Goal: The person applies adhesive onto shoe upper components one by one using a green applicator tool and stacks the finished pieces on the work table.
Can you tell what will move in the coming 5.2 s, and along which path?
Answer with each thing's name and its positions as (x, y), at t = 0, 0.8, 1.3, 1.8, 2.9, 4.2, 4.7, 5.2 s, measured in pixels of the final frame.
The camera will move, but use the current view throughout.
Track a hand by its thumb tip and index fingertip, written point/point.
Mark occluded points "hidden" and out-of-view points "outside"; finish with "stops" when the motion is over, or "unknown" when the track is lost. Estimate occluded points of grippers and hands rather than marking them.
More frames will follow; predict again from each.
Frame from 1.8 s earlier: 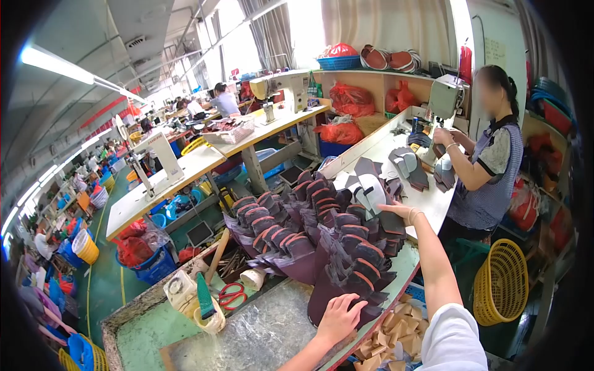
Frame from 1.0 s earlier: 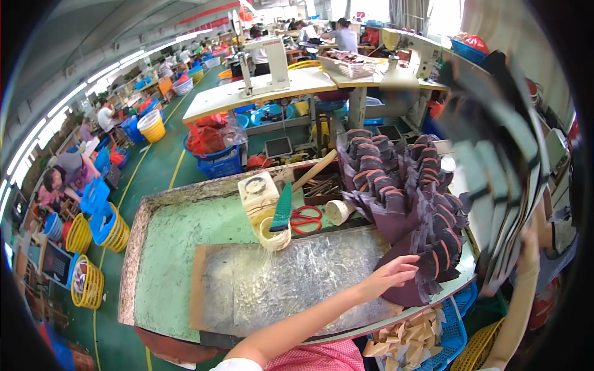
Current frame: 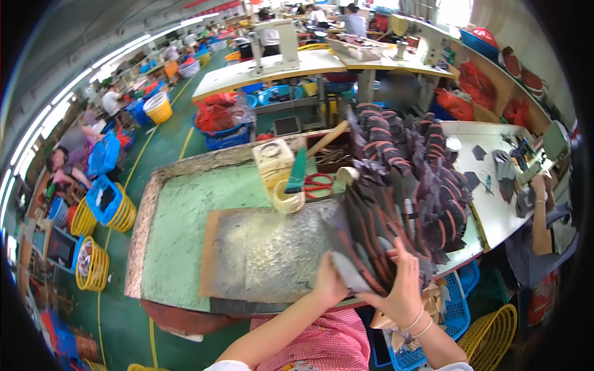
green glue applicator brush: (297, 172) (297, 172) (299, 172) (295, 182) (307, 203) (250, 228) (236, 273) (229, 203)
large bundle of grey shoe uppers: (376, 241) (378, 229) stops
grey shoe upper with orange trim: hidden (212, 253) (221, 238) (195, 237) (188, 215) (212, 234) stops
left hand: (331, 247)/(356, 244) (198, 227)/(199, 215) (216, 238)/(214, 226) (194, 236)/(202, 226) (186, 201)/(185, 193) (208, 225)/(206, 210) (210, 222)/(208, 206) (191, 214)/(206, 225)
right hand: (364, 294)/(397, 245) (215, 308)/(218, 307) (298, 166)/(303, 170) (290, 183)/(295, 188) (308, 196)/(310, 202) (249, 229)/(249, 226) (239, 274)/(234, 268) (223, 214)/(227, 210)

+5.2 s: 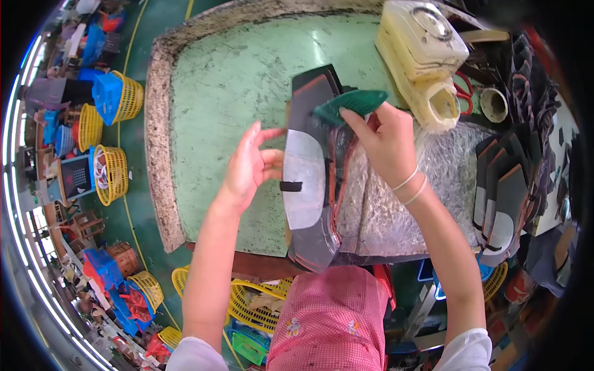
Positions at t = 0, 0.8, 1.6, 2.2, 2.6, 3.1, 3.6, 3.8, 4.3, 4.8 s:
green glue applicator brush: (351, 105) (378, 146) (387, 148) (442, 152) (480, 119) (456, 171) (432, 170) (392, 143) (352, 239) (360, 220)
grey shoe upper with orange trim: (311, 174) (276, 166) (157, 59) (185, 45) stops
grey shoe upper with orange trim: (319, 162) (319, 162) (196, 74) (223, 85) (210, 152) (313, 180) (318, 178) (316, 181) (319, 183) (310, 188)
left hand: (257, 123)/(282, 130) (245, 178)/(250, 151) (131, 75)/(131, 62) (181, 82)/(203, 91) (194, 149)/(217, 138) (314, 172)/(304, 163) (312, 156)/(299, 153) (308, 160)/(296, 159) (307, 157)/(297, 157) (283, 148)/(281, 143)
right hand: (342, 130)/(344, 117) (379, 150)/(376, 140) (382, 154)/(383, 149) (433, 162)/(437, 155) (475, 120)/(476, 117) (453, 177)/(457, 173) (424, 179)/(429, 167) (393, 144)/(392, 133) (349, 246)/(339, 230) (349, 231)/(345, 216)

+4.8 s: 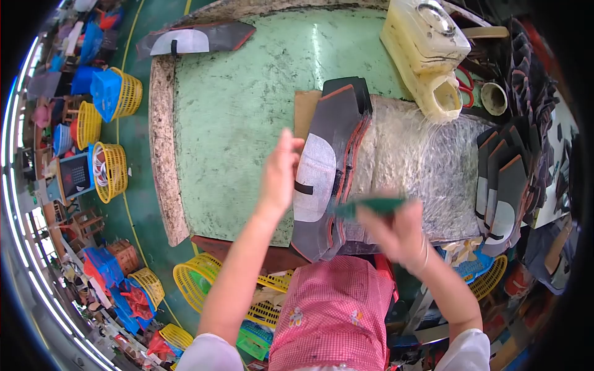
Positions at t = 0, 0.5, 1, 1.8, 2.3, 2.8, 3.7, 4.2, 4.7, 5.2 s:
green glue applicator brush: (371, 206) (350, 254) (377, 180) (393, 136) (369, 232) (354, 191) (446, 146) (406, 121) (364, 239) (375, 201)
grey shoe upper with orange trim: (322, 174) (322, 176) (179, 48) (186, 42) stops
grey shoe upper with orange trim: (329, 169) (329, 169) (329, 169) (333, 167) (333, 170) (331, 174) (179, 63) (182, 56) stops
left hand: (294, 136)/(290, 132) (302, 171)/(306, 154) (161, 58)/(152, 54) (321, 186)/(312, 153) (322, 179)/(311, 151) (287, 143)/(311, 148) (156, 71)/(146, 70) (316, 189)/(316, 150) (316, 187)/(316, 149) (304, 169)/(301, 147)
right hand: (360, 216)/(356, 202) (352, 254)/(332, 239) (379, 188)/(371, 174) (389, 149)/(384, 134) (371, 240)/(364, 222) (356, 191)/(341, 172) (438, 154)/(439, 144) (397, 137)/(398, 122) (362, 247)/(352, 229) (367, 208)/(362, 201)

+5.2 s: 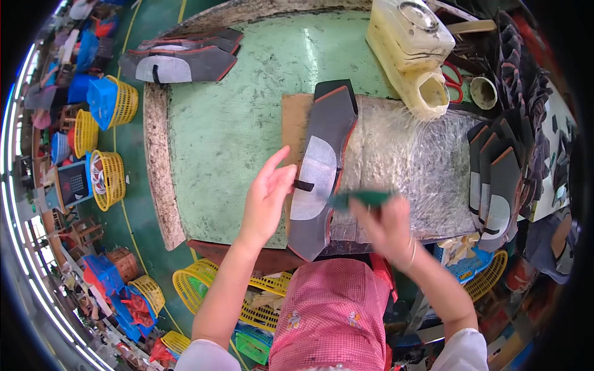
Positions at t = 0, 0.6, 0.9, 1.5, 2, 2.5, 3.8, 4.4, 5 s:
green glue applicator brush: (362, 199) (408, 200) (414, 195) (445, 181) stops
large bundle of grey shoe uppers: (497, 184) (497, 184) (497, 184) (497, 184) (497, 184) (506, 175) stops
grey shoe upper with orange trim: (319, 174) (322, 174) (214, 185) (133, 125) (168, 93) (170, 75) stops
grey shoe upper with orange trim: hidden hidden hidden hidden hidden hidden (467, 211) (363, 201) (299, 160)
grey shoe upper with orange trim: hidden hidden hidden hidden hidden hidden (306, 176) (329, 165) hidden
small stack of grey shoe uppers: hidden hidden hidden hidden hidden hidden (308, 137) (329, 142) (329, 142)
left hand: (291, 170)/(289, 149) (318, 165)/(312, 165) (210, 185)/(234, 158) (117, 125)/(123, 99) (132, 101)/(132, 99) (273, 131)/(273, 122) (292, 139)/(289, 119) (379, 254)/(359, 197) (277, 150)/(276, 136)
right hand: (355, 206)/(350, 199) (399, 210)/(398, 196) (411, 201)/(411, 199) (453, 200)/(443, 223) (473, 219)/(470, 219) (496, 218)/(519, 208) (385, 273)/(386, 262) (383, 279)/(399, 250) (454, 203)/(473, 182)

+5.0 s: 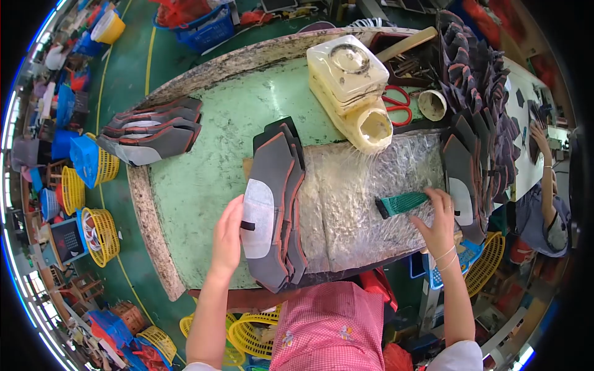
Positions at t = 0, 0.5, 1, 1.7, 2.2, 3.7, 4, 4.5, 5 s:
green glue applicator brush: (402, 203) (402, 208) (370, 173) (319, 193) (303, 277) (298, 298) (337, 224) (367, 179) (395, 124)
grey shoe upper with orange trim: (265, 213) (274, 214) (275, 211) (274, 212) (276, 212) (281, 218) (244, 235) (139, 158) (139, 158)
left hand: (244, 210)/(243, 197) (266, 216)/(255, 207) (267, 200)/(253, 205) (266, 197)/(257, 204) (267, 197)/(257, 200) (268, 215)/(265, 203) (215, 249)/(211, 223) (118, 178)/(109, 179) (266, 223)/(258, 194)
right hand: (416, 218)/(430, 196) (408, 217)/(414, 207) (372, 173)/(373, 167) (323, 195)/(318, 184) (314, 277)/(303, 267) (315, 291)/(290, 281) (340, 225)/(331, 215) (367, 186)/(366, 179) (391, 135)/(391, 130)

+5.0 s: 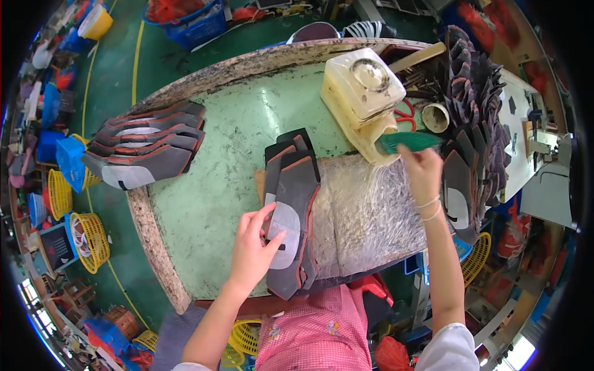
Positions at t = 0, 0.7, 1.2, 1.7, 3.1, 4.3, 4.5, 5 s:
green glue applicator brush: (408, 142) (317, 267) (308, 299) (296, 303) (409, 143) (315, 269) (296, 182) (333, 246)
grey shoe upper with orange trim: (290, 230) (290, 234) (286, 239) (287, 234) (136, 186) stops
grey shoe upper with orange trim: hidden hidden hidden hidden (282, 224) (282, 224) (282, 224) (288, 237)
left hand: (282, 237)/(274, 208) (282, 234)/(272, 207) (272, 225)/(270, 209) (269, 214)/(270, 204) (244, 228)/(236, 206) (252, 224)/(260, 214) (228, 215)/(263, 217) (266, 256)/(257, 233)
right hand: (404, 152)/(404, 147) (323, 267)/(315, 259) (317, 292)/(306, 284) (311, 294)/(287, 290) (405, 150)/(405, 143) (317, 271)/(312, 264) (305, 199)/(291, 190) (336, 250)/(321, 243)

